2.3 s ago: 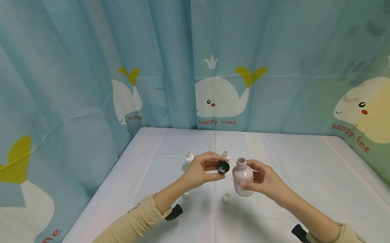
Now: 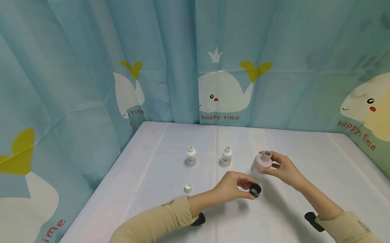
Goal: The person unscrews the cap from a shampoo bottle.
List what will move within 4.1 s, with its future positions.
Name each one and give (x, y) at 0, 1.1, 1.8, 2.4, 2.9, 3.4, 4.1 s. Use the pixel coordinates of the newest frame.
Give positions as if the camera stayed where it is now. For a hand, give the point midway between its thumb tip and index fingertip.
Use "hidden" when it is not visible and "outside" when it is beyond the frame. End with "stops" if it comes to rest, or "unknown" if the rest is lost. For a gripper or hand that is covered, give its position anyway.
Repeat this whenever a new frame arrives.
black bottle cap: (255, 190) (270, 202) (273, 201) (270, 194) stops
left hand: (257, 193) (272, 205) (275, 204) (272, 198) stops

